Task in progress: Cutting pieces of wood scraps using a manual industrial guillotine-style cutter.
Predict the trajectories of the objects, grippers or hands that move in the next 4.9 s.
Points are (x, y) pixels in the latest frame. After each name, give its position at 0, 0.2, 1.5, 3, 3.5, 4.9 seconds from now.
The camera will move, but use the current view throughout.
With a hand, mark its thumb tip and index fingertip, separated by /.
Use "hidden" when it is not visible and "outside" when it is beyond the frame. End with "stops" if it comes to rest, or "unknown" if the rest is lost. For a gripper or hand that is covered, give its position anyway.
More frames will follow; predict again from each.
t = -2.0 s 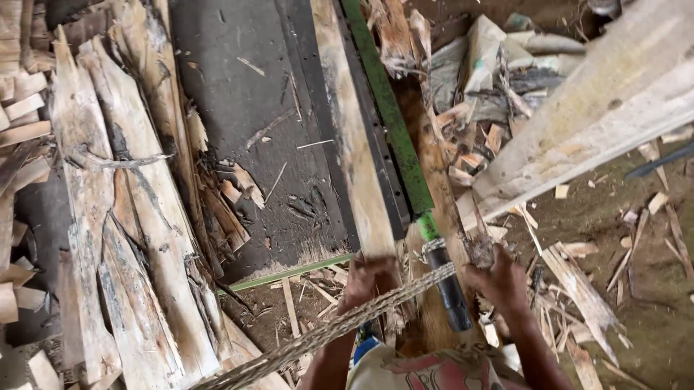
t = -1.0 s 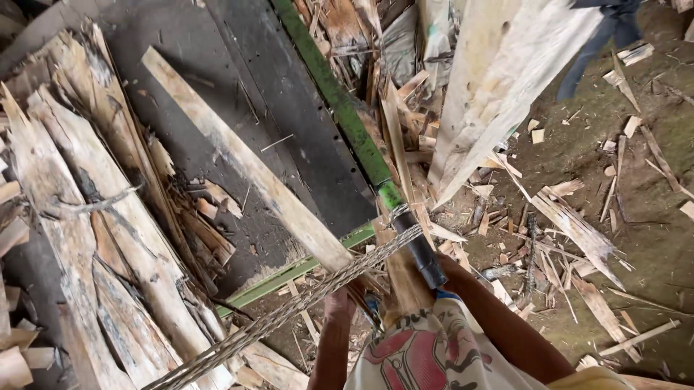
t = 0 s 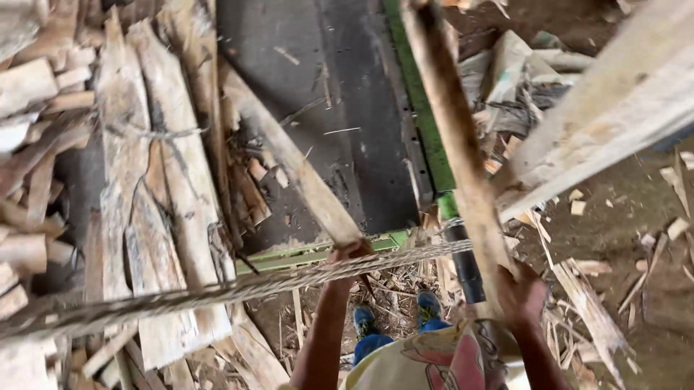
narrow pale wood strip with gray stains: (293, 163) (294, 158) (128, 286) (239, 229) (257, 219) (358, 163)
orange-brown wood slat with dark patches: (461, 152) (491, 142) (289, 61) (269, 134) stops
green cutter blade arm with black handle: (421, 108) (421, 108) (421, 108) (444, 122) (463, 116) (446, 103)
left hand: (353, 236)/(358, 235) (349, 229)/(355, 230) outside/(255, 385) (343, 207)/(338, 206) (356, 201)/(355, 199) (401, 299)/(402, 291)
right hand: (502, 268)/(509, 268) (525, 265)/(530, 263) (317, 52)/(324, 43) (478, 256)/(486, 231) (502, 247)/(493, 230) (478, 254)/(488, 226)

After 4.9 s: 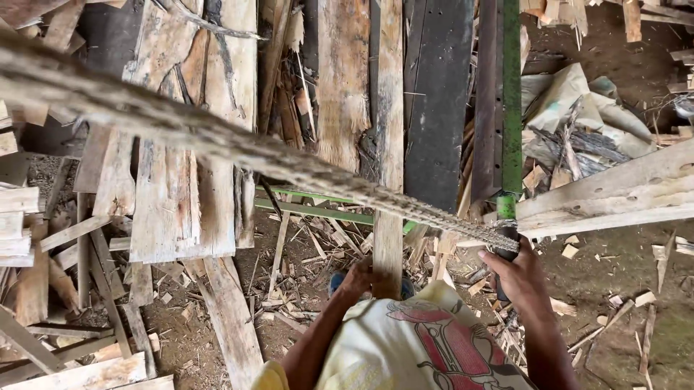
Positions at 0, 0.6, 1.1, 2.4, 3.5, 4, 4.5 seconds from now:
narrow pale wood strip with gray stains: (389, 130) (322, 132) outside hidden hidden hidden hidden
orange-brown wood slat with dark patches: (344, 70) (344, 70) (344, 70) (344, 70) (420, 100) (419, 97) (422, 83)
green cutter blade arm with black handle: (507, 97) (507, 85) (517, 154) (511, 86) (522, 112) (515, 103) (505, 83)
left hand: (384, 273)/(387, 266) (355, 254)/(352, 239) (155, 259)/(154, 257) (325, 167)/(312, 160) (399, 239)/(399, 216) (400, 234)/(398, 211) (405, 214)/(400, 187)
right hand: (481, 253)/(497, 232) (490, 253)/(501, 247) (510, 237)/(516, 233) (497, 258)/(505, 250) (516, 256)/(515, 239) (491, 255)/(502, 238) (483, 253)/(495, 230)

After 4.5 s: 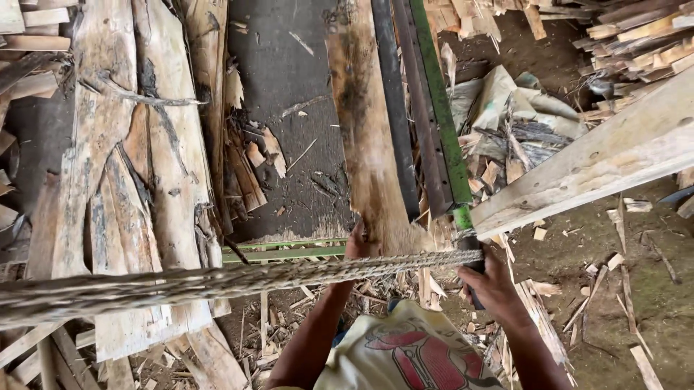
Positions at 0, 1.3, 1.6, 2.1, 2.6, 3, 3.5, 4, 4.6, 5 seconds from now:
orange-brown wood slat with dark patches: (365, 119) (391, 136) (391, 133) (361, 91) (354, 89) (342, 99) (369, 135) (384, 148) (384, 149) (383, 155)
green cutter blade arm with black handle: (439, 108) (438, 149) (438, 148) (432, 111) (419, 96) (418, 103) (418, 104) (415, 105) (415, 111) (413, 115)
left hand: (378, 241)/(367, 215) (391, 197)/(378, 181) (390, 191)/(381, 184) (387, 205)/(363, 180) (375, 195)/(362, 179) (345, 185)/(343, 178) (363, 242)/(353, 222) (382, 277)/(369, 251) (389, 261)/(376, 239) (381, 259)/(370, 238)
right hand: (457, 269)/(463, 244) (453, 282)/(462, 261) (450, 283)/(459, 267) (453, 272)/(466, 256) (433, 275)/(446, 259) (442, 282)/(454, 264) (440, 285)/(450, 270) (444, 281)/(451, 259) stops

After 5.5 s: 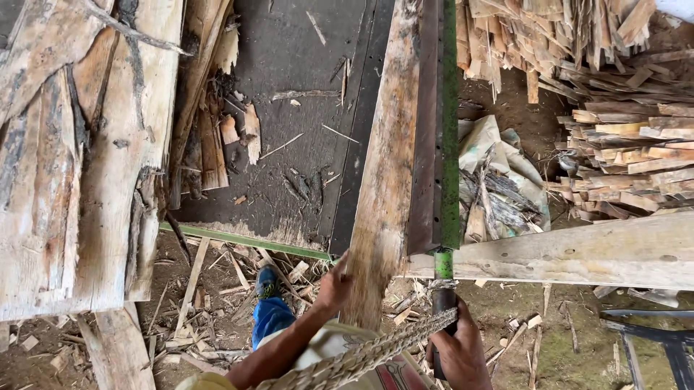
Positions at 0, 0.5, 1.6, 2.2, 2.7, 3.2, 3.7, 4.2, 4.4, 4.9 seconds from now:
orange-brown wood slat with dark patches: (386, 163) (390, 173) (397, 145) (395, 135) (399, 139) (398, 136) (396, 133) (399, 132) (402, 137) (394, 132)
green cutter blade arm with black handle: (447, 130) (446, 135) (444, 140) (435, 145) (442, 147) (447, 149) (435, 153) (440, 153) (452, 154) (429, 151)
left hand: (354, 273)/(346, 249) (357, 291)/(349, 265) (377, 241)/(370, 218) (380, 214)/(374, 193) (379, 216)/(378, 185) (378, 211)/(376, 181) (373, 197)/(378, 170) (375, 196)/(378, 168) stops
right hand: (432, 323)/(436, 296) (425, 320)/(436, 295) (425, 314)/(431, 290) (419, 306)/(428, 283) (422, 308)/(431, 286) (433, 317)/(439, 292) (415, 311)/(429, 292) (421, 311)/(433, 290) (429, 306)/(446, 292) (406, 309)/(419, 290)

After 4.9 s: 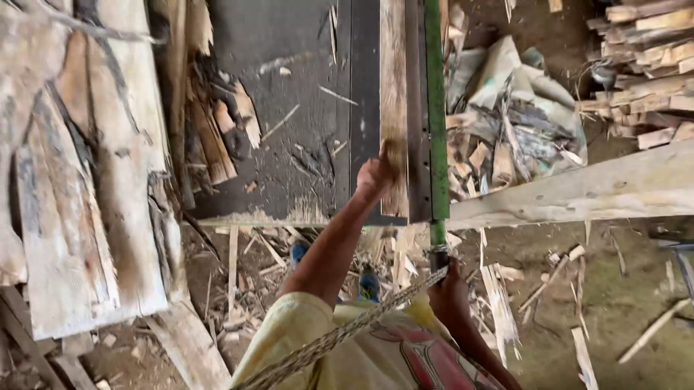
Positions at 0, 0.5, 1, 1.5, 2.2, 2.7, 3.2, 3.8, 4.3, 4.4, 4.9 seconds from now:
orange-brown wood slat with dark patches: (394, 92) (347, 107) (334, 91) (255, 193) (189, 157) (193, 155) (276, 139) (271, 140) (199, 217) (186, 207) outside
green cutter blade arm with black handle: (434, 108) (438, 80) (441, 78) (453, 96) (476, 123) (443, 116) (453, 101) (453, 87) (451, 73) (454, 73) (488, 155)
left hand: (390, 166)/(383, 137) (314, 247)/(310, 227) (321, 174)/(289, 158) (211, 216)/(217, 205) (178, 149)/(177, 142) (179, 144)/(181, 145) (249, 151)/(235, 131) (270, 281)/(265, 270) (258, 270)/(262, 266) (260, 269)/(260, 266) (49, 351)/(64, 328)
right hand: (435, 278)/(445, 257) (438, 285)/(452, 265) (444, 289)/(457, 268) (445, 287)/(461, 264) (482, 287)/(490, 266) (439, 274)/(455, 257) (458, 291)/(470, 263) (448, 286)/(462, 263) (452, 284)/(467, 263) (455, 280)/(469, 266) (464, 255)/(470, 238)

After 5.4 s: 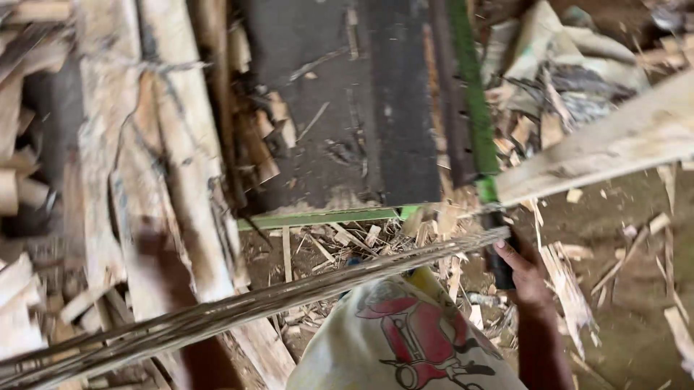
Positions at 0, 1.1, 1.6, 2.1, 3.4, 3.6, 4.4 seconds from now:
short orange wood offcut with dark tip: (432, 76) (432, 76) (524, 36) (522, 89) (348, 100) (348, 100) (360, 83)
green cutter blade arm with black handle: (470, 87) (438, 51) (438, 51) (438, 51) (438, 51) (432, 56) (431, 75)
right hand: (500, 242)/(489, 226) (436, 189)/(433, 175) (446, 212)/(451, 194) (450, 191)/(454, 182) (500, 223)/(505, 208) (469, 245)/(469, 225) (450, 245)/(461, 220)

